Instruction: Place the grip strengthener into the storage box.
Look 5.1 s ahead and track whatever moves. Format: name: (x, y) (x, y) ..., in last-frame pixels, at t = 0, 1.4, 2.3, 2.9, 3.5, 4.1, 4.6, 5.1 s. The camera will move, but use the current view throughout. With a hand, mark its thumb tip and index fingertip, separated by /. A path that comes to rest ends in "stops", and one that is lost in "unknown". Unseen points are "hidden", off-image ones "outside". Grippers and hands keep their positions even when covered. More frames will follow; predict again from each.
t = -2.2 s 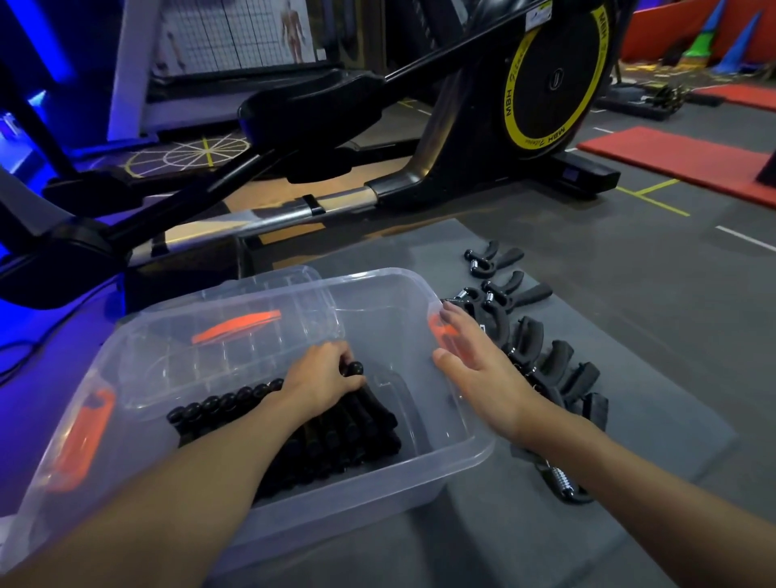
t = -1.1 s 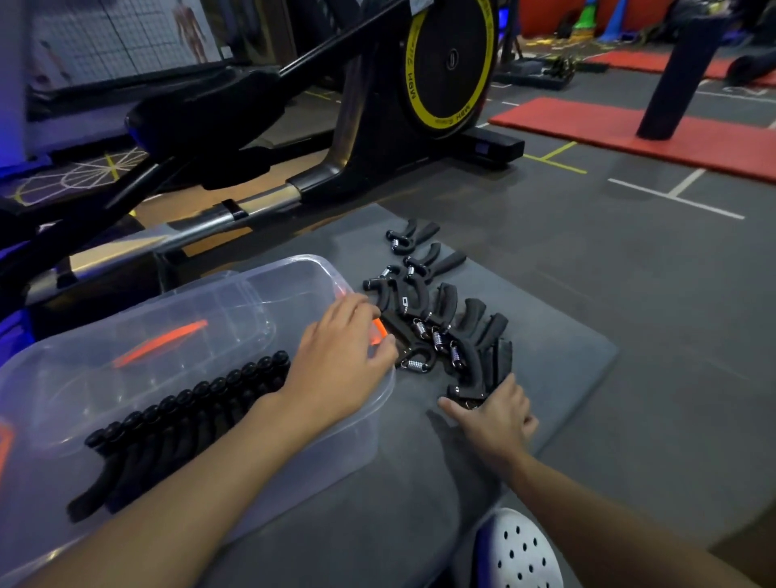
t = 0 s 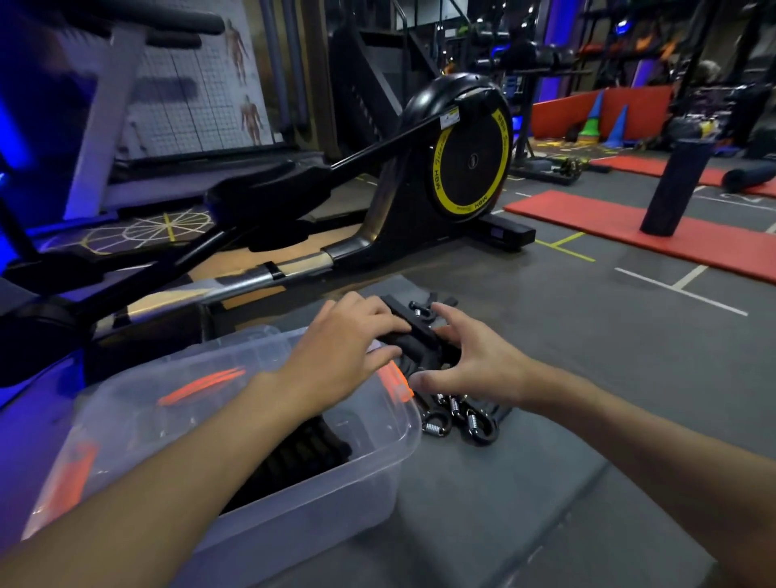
black grip strengthener: (412, 333) (348, 396) (341, 428) stops
black grip strengthener: (483, 418) (483, 418) (483, 418) (483, 418) (484, 405) (445, 330) (342, 330) (343, 390)
left hand: (402, 349)/(410, 323) (347, 368)/(340, 361) (326, 411)/(322, 409) (414, 372)/(405, 353) (420, 383)/(403, 355) (397, 350)/(398, 315) (332, 333)/(341, 308) (349, 359)/(333, 364)
right hand: (409, 384)/(423, 306) (364, 375)/(374, 345) (367, 378)/(374, 346) (437, 398)/(451, 388) (462, 442)/(485, 401) (439, 354)/(454, 319) (375, 340)/(377, 307) (369, 354)/(371, 338)

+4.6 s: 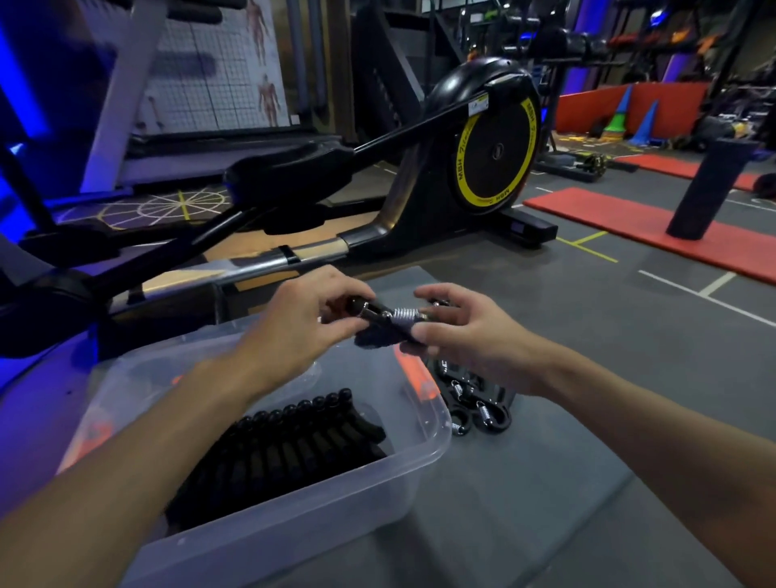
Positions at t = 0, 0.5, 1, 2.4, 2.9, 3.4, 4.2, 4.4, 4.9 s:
clear plastic storage box with orange latches: (255, 449) (255, 449) (255, 449) (258, 443) (252, 459) (276, 471) (293, 478) (314, 464) (305, 442)
black grip strengthener: (388, 323) (376, 389) (377, 417) (287, 389) stops
left hand: (366, 324)/(377, 298) (375, 351)/(358, 355) (373, 386)/(355, 386) (312, 329)/(309, 313) (262, 351)/(257, 327) (254, 388)/(236, 345) (236, 423)/(182, 386) (248, 435)/(189, 449) (417, 376)/(398, 338)
right hand: (412, 334)/(412, 298) (398, 347)/(397, 330) (392, 362)/(398, 334) (396, 375)/(398, 341) (396, 396)/(393, 368) (379, 401)/(433, 364) (349, 397)/(385, 345) (342, 375)/(367, 324) (451, 369)/(462, 350)

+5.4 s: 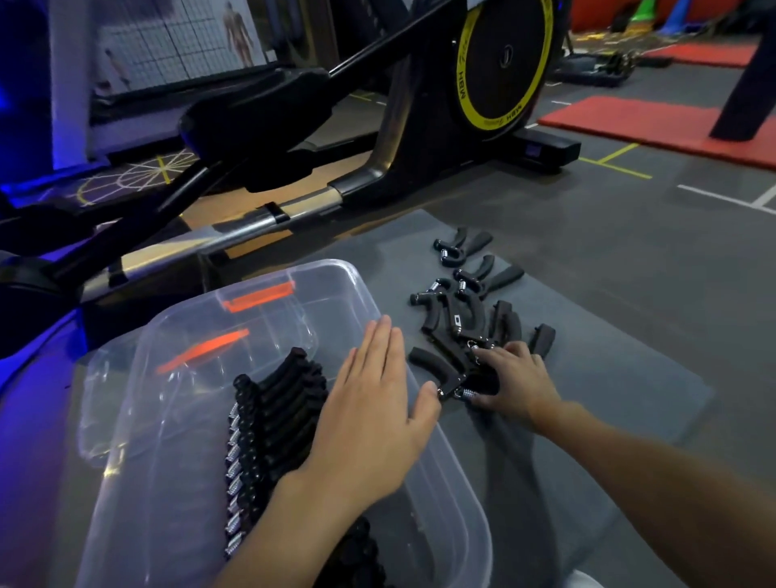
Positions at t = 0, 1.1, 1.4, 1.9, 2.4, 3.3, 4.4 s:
black grip strengthener: (446, 367) (500, 341) (458, 280) (292, 375) (315, 386) (308, 441) (308, 441)
left hand: (430, 386)/(396, 311) (413, 357)/(401, 309) (431, 325)/(433, 242) (308, 335)/(310, 309) (316, 362)/(312, 351) (385, 332)/(380, 302) (417, 357)/(408, 315)
right hand: (464, 393)/(473, 341) (476, 338)/(503, 302) (463, 238)/(510, 192) (342, 285)/(358, 272) (341, 356)/(354, 295) (429, 324)/(429, 336) (496, 346)/(507, 336)

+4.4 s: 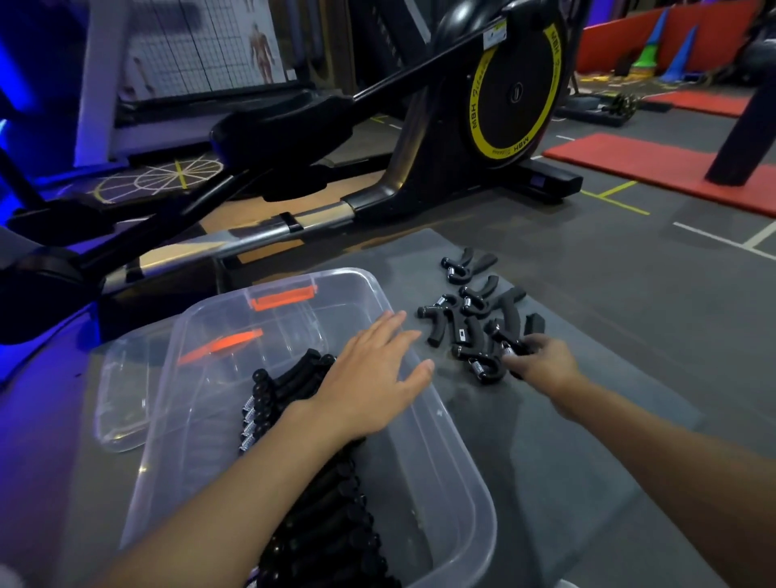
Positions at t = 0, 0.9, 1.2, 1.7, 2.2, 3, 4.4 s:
black grip strengthener: (509, 333) (342, 330) (341, 359) (352, 392) (358, 401) hidden hidden
black grip strengthener: (485, 355) (485, 355) (485, 355) (485, 355) (485, 355) (483, 347) (353, 401)
left hand: (431, 358)/(422, 320) (327, 301)/(319, 284) (339, 324)/(327, 323) (352, 357)/(335, 360) (345, 342)/(343, 334) (427, 343)/(404, 295) (354, 360)/(342, 344)
right hand: (499, 357)/(510, 348) (388, 289)/(403, 265) (368, 341)/(382, 302) (369, 348)/(383, 303) (372, 345)/(383, 305) (465, 375)/(482, 353) (382, 335)/(392, 301)

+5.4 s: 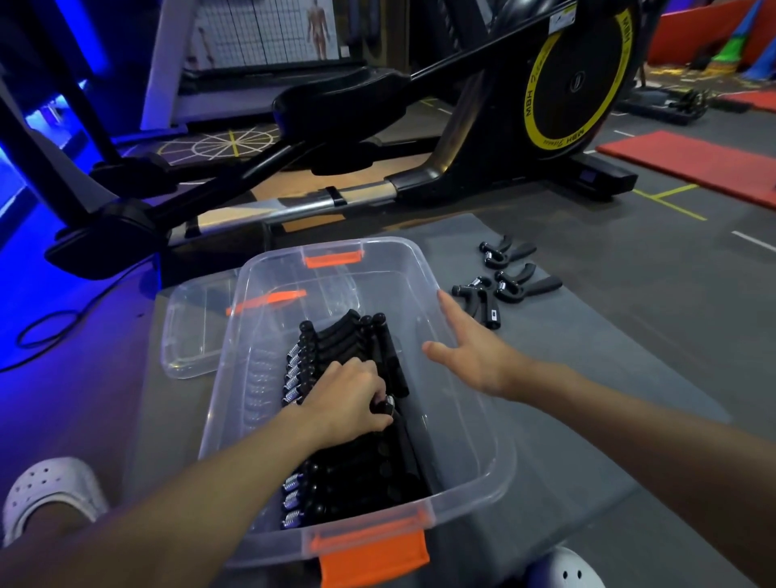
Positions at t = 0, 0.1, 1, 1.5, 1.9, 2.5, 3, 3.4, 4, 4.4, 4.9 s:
black grip strengthener: (400, 436) (400, 436) hidden hidden hidden (420, 445) stops
black grip strengthener: (479, 302) (479, 302) (479, 302) (479, 302) (479, 302) (479, 302) (495, 424) (502, 407) (509, 326) (420, 351) (398, 410)
black grip strengthener: (524, 284) (524, 284) (524, 284) (525, 281) (527, 297) (564, 372) stops
black grip strengthener: (504, 252) (504, 252) (504, 252) (498, 248) (495, 267) (528, 324) stops
left hand: (395, 416)/(381, 400) (396, 415)/(382, 399) (467, 239)/(455, 236) (471, 240)/(454, 247) (470, 252)/(455, 261) (483, 317)/(475, 320) (474, 320)/(470, 327) (475, 321)/(473, 326) (487, 292)/(479, 263) (397, 307)/(389, 285) (402, 394)/(398, 381)
right hand: (422, 343)/(438, 287) (422, 342)/(438, 287) (481, 271)/(498, 258) (470, 278)/(477, 271) (479, 311)/(484, 305) (482, 404)/(495, 373) (480, 457)/(481, 382) (477, 441)/(496, 350) (482, 364)/(520, 234) (408, 377)/(428, 267) (425, 337)/(442, 296)

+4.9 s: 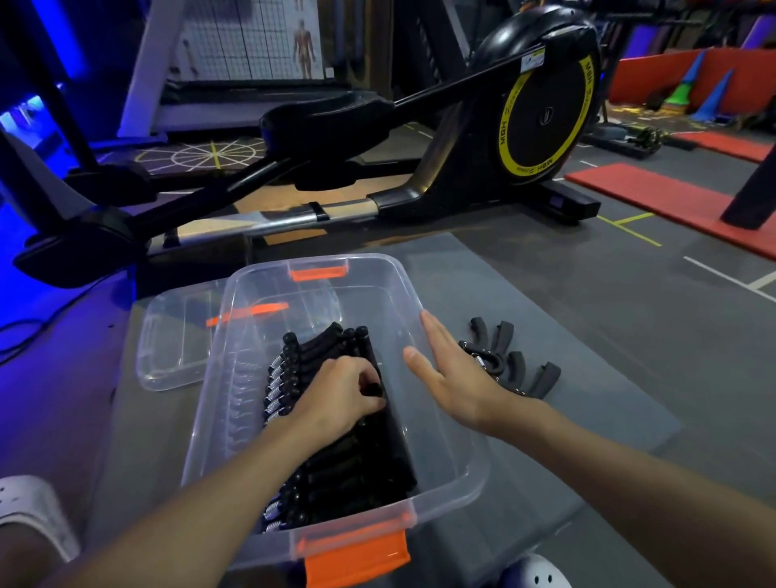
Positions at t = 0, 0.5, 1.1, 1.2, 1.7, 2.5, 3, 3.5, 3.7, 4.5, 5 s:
black grip strengthener: (381, 418) (390, 434) (382, 446) stops
black grip strengthener: (529, 379) (529, 379) (529, 379) (529, 379) (523, 380) (509, 287) (402, 342) (362, 318) (359, 305) (335, 344) (329, 355)
left hand: (384, 403)/(381, 391) (390, 419)/(384, 403) (411, 372)/(405, 349) (433, 358)/(422, 323) (460, 368)/(445, 326) (418, 264)/(416, 235) (376, 305)/(392, 275) (337, 297)/(337, 292) (332, 296)/(327, 293) (341, 332)/(351, 318) (326, 340)/(331, 335)
right hand: (408, 348)/(424, 310) (409, 349)/(424, 310) (446, 329)/(446, 314) (468, 347)/(469, 341) (498, 414)/(515, 390) (500, 334)/(513, 288) (431, 390)/(400, 335) (402, 356)/(400, 277) (386, 357)/(395, 267) (377, 355)/(378, 270) (384, 357)/(395, 306)

